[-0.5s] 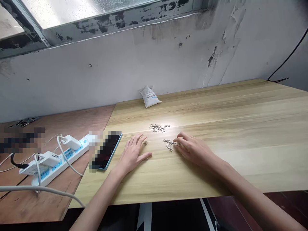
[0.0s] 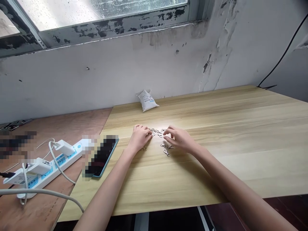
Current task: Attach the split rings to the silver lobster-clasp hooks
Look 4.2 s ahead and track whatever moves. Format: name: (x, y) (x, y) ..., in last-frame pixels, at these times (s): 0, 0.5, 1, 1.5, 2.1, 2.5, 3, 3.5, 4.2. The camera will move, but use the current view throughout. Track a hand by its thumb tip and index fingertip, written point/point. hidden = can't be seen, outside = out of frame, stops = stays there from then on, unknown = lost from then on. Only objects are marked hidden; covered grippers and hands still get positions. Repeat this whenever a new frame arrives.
left hand: (152, 134)/(153, 136) (148, 137)/(150, 137) (148, 133)/(148, 134) (149, 133)/(149, 133) (148, 133)/(150, 132) (146, 133)/(148, 133) (148, 134)/(150, 133) (148, 133)/(149, 133) (145, 131)/(147, 130)
right hand: (166, 136)/(165, 137) (152, 136)/(152, 135) (153, 134)/(152, 136) (153, 133)/(153, 135) (152, 134)/(151, 135) (153, 135)/(151, 136) (153, 133)/(152, 134) (151, 130)/(155, 132) (150, 132)/(153, 134)

